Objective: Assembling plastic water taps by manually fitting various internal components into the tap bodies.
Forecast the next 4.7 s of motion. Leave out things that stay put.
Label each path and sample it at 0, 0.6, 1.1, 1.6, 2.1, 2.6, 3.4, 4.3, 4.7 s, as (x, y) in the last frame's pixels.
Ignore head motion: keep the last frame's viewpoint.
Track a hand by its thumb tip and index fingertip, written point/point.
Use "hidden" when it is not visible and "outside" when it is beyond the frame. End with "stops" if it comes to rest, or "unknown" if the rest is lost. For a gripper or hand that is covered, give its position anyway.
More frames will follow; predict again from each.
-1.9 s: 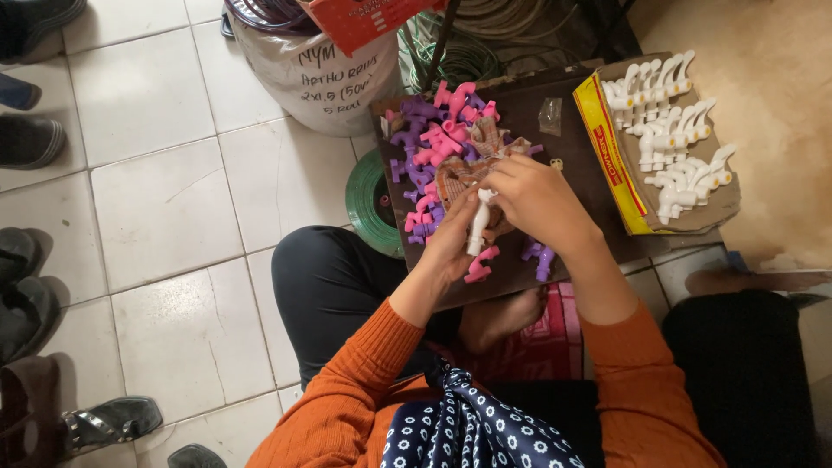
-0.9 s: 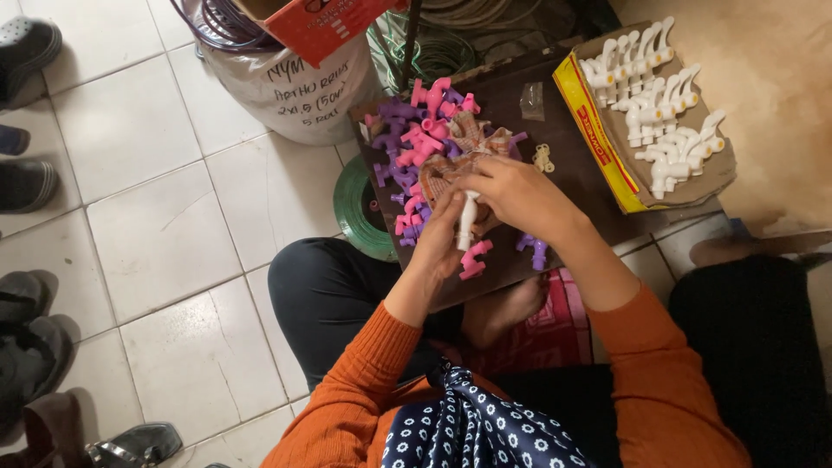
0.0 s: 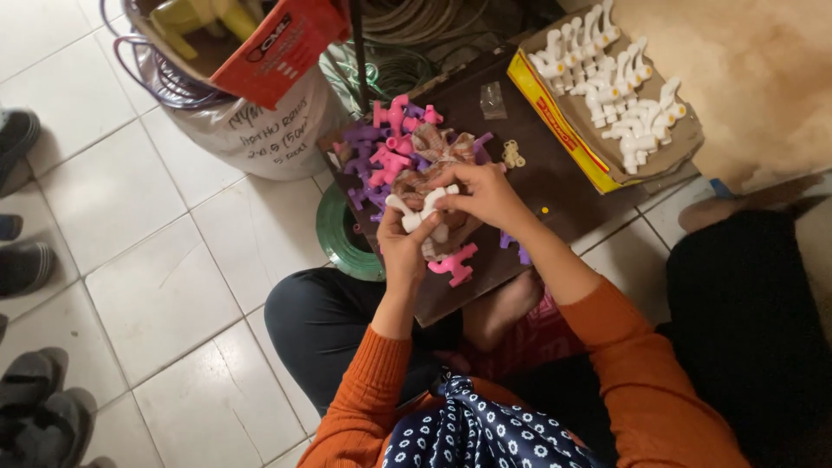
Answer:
white plastic tap: (426, 211) (427, 208) (451, 183) (647, 131) (644, 132) (651, 136) stops
white plastic tap: hidden hidden hidden hidden hidden hidden (442, 206) (394, 162) (433, 165)
brown checked cloth: (435, 175) (435, 175) (435, 175) (435, 175) (435, 175) (415, 191) (361, 199) (432, 194) (449, 134)
left hand: (440, 211)/(418, 201) (433, 219)/(424, 216) (389, 229)/(409, 171) (363, 210)/(366, 170) (407, 205)/(397, 183) (375, 190)/(363, 185) (363, 183)/(346, 165) (371, 151)/(388, 145) (426, 175)/(423, 164)
right hand: (433, 207)/(429, 182) (430, 204)/(427, 190) (424, 205)/(430, 170) (628, 123)/(643, 116) (621, 146)/(653, 132) (497, 166)/(499, 151) (453, 196)/(454, 186) (454, 175)/(455, 166) (472, 107)/(475, 99)

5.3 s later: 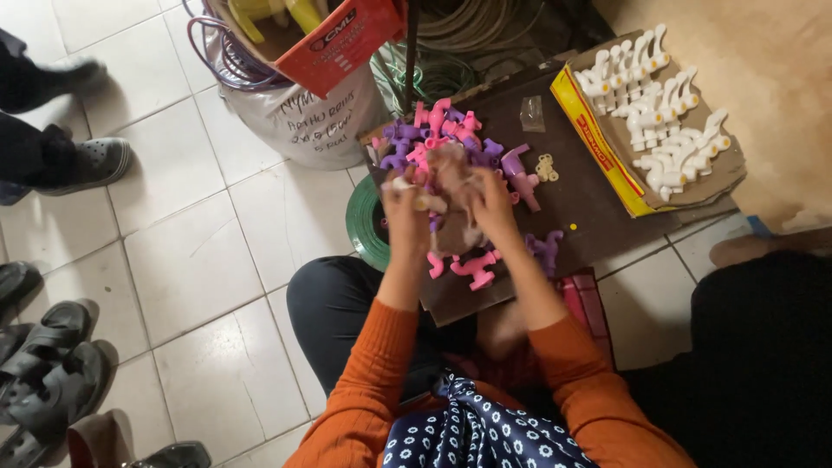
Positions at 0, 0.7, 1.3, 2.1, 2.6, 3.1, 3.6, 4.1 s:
white plastic tap: (419, 196) (454, 204) (449, 210) (454, 222) (451, 222) (437, 218) (413, 218) (397, 217)
brown checked cloth: (454, 195) (486, 201) (486, 201) (486, 201) (486, 201) (486, 201) (460, 207) (492, 213)
small cream washer ring: hidden (549, 156) (446, 179) (453, 186) (447, 185) (441, 184) (413, 185) (392, 182)
left hand: (419, 184)/(397, 170) (443, 178)/(447, 176) (440, 178)/(442, 167) (444, 186)/(456, 186) (445, 185)/(461, 186) (428, 182)/(454, 174) (404, 188)/(420, 178) (378, 181)/(397, 168)
right hand: (471, 190)/(472, 168) (550, 157)/(553, 153) (454, 178)/(455, 166) (456, 188)/(457, 183) (456, 193)/(459, 182) (540, 134)/(537, 125) (500, 209)/(485, 190) (446, 176)/(440, 188)

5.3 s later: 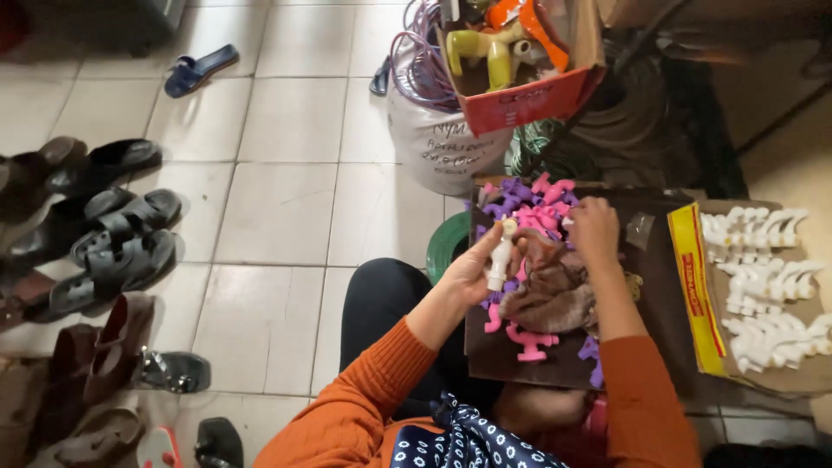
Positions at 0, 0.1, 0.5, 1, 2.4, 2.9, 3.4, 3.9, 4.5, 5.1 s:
white plastic tap: (501, 256) (502, 256) (549, 288) (547, 286) (545, 298) (549, 325) (552, 307) (543, 299) (552, 320) (554, 325)
small cream washer ring: (510, 226) (510, 226) (559, 258) (558, 255) hidden hidden hidden hidden hidden hidden
white tap spout piece: (568, 222) (577, 210) (609, 260) (573, 258) (545, 277) (559, 304) (565, 280) (561, 271) (567, 297) (566, 298)
left hand: (498, 225)/(513, 226) (500, 225)/(512, 227) (548, 256)/(560, 252) (550, 254)/(549, 246) (540, 265)/(553, 248) (550, 282)/(567, 265) (551, 273)/(564, 265) (547, 267)/(562, 273) (549, 286)/(553, 278) (560, 295)/(562, 285)
right hand: (566, 229)/(572, 218) (574, 217)/(582, 209) (603, 265)/(608, 247) (577, 258)/(571, 247) (551, 282)/(545, 269) (573, 308)/(554, 297) (562, 288)/(552, 273) (552, 337)/(575, 321) (556, 300)/(558, 284) (564, 298)/(569, 291)

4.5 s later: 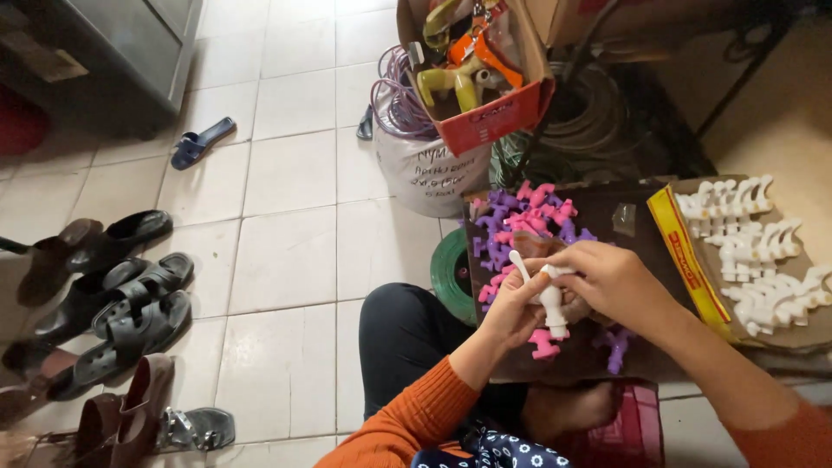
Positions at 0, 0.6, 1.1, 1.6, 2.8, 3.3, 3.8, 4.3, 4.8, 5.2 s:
white plastic tap: (551, 300) (554, 305) (550, 310) (554, 301) (570, 309) (577, 313) stops
white tap spout piece: (558, 272) (558, 275) (565, 282) hidden (590, 282) stops
left hand: (544, 273)/(547, 266) (555, 278)/(556, 270) (554, 279)/(565, 278) (566, 273)/(570, 282) (578, 279)/(585, 276) (577, 286)/(584, 281) (577, 285)/(591, 278) (576, 281)/(585, 278) (578, 286)/(585, 285) (577, 284)/(585, 278)
right hand: (549, 277)/(547, 262) (556, 275)/(560, 268) (553, 291)/(552, 274) (559, 293)/(562, 265) (585, 289)/(584, 276) (590, 298)/(586, 277) (591, 302)/(589, 279) (592, 295)/(591, 275) (604, 295)/(590, 292) (596, 304)/(586, 276)

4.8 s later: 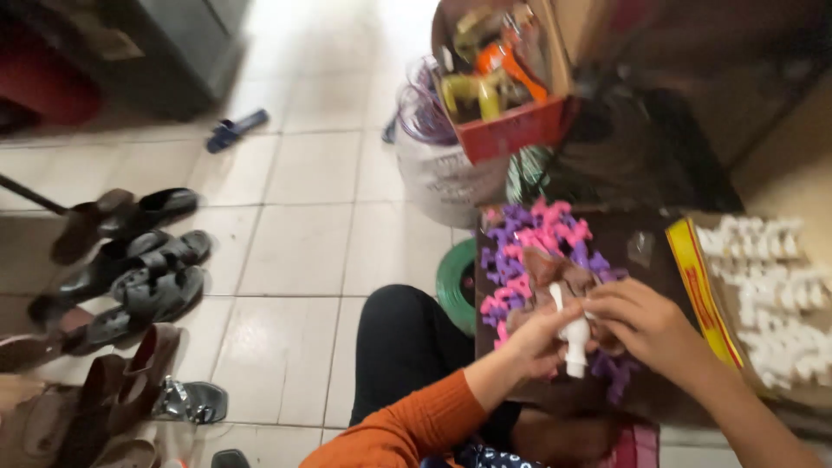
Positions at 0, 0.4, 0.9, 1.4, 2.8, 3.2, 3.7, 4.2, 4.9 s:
white plastic tap: (576, 335) (574, 333) (576, 335) (576, 333) (552, 308) (548, 301) (546, 304) (539, 296) (545, 303)
white tap spout piece: (593, 312) (595, 307) (596, 306) (595, 308) (564, 280) (567, 272) (570, 280) (559, 272) (564, 279)
left hand: (579, 307)/(587, 307) (578, 304)/(587, 299) (581, 307)/(592, 303) (579, 306)/(579, 305) (553, 286)/(551, 283) (546, 269)/(546, 262) (556, 279)/(553, 271) (548, 270)/(549, 260) (550, 279)/(546, 274)
right hand: (602, 316)/(589, 312) (594, 325)/(586, 296) (590, 318)/(592, 302) (588, 313)/(592, 303) (572, 270)/(579, 270) (555, 283)/(563, 253) (556, 285)/(563, 271) (553, 280)/(553, 262) (561, 270)/(561, 268)

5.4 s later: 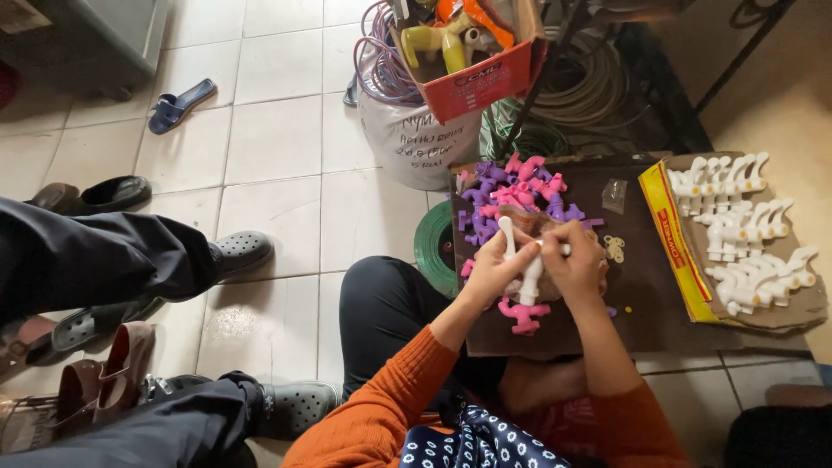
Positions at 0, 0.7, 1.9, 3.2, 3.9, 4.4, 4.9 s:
white plastic tap: (530, 269) (510, 247) (771, 277) (771, 287) stops
white tap spout piece: (554, 247) (527, 227) hidden hidden hidden hidden hidden
white plastic tap: hidden hidden hidden (756, 234) (717, 216) (542, 229) (540, 244)
left hand: (537, 246)/(534, 242) (520, 231)/(521, 215) (564, 293)/(564, 259) (566, 295)/(566, 260) (569, 276)/(566, 243) (555, 244)/(540, 209) (553, 238)/(547, 229)
right hand: (545, 233)/(552, 238) (543, 223)/(540, 212) (772, 269)/(790, 282) (749, 236)/(771, 236) (727, 219)/(743, 215) (568, 237)/(571, 229) (555, 249)/(560, 229)

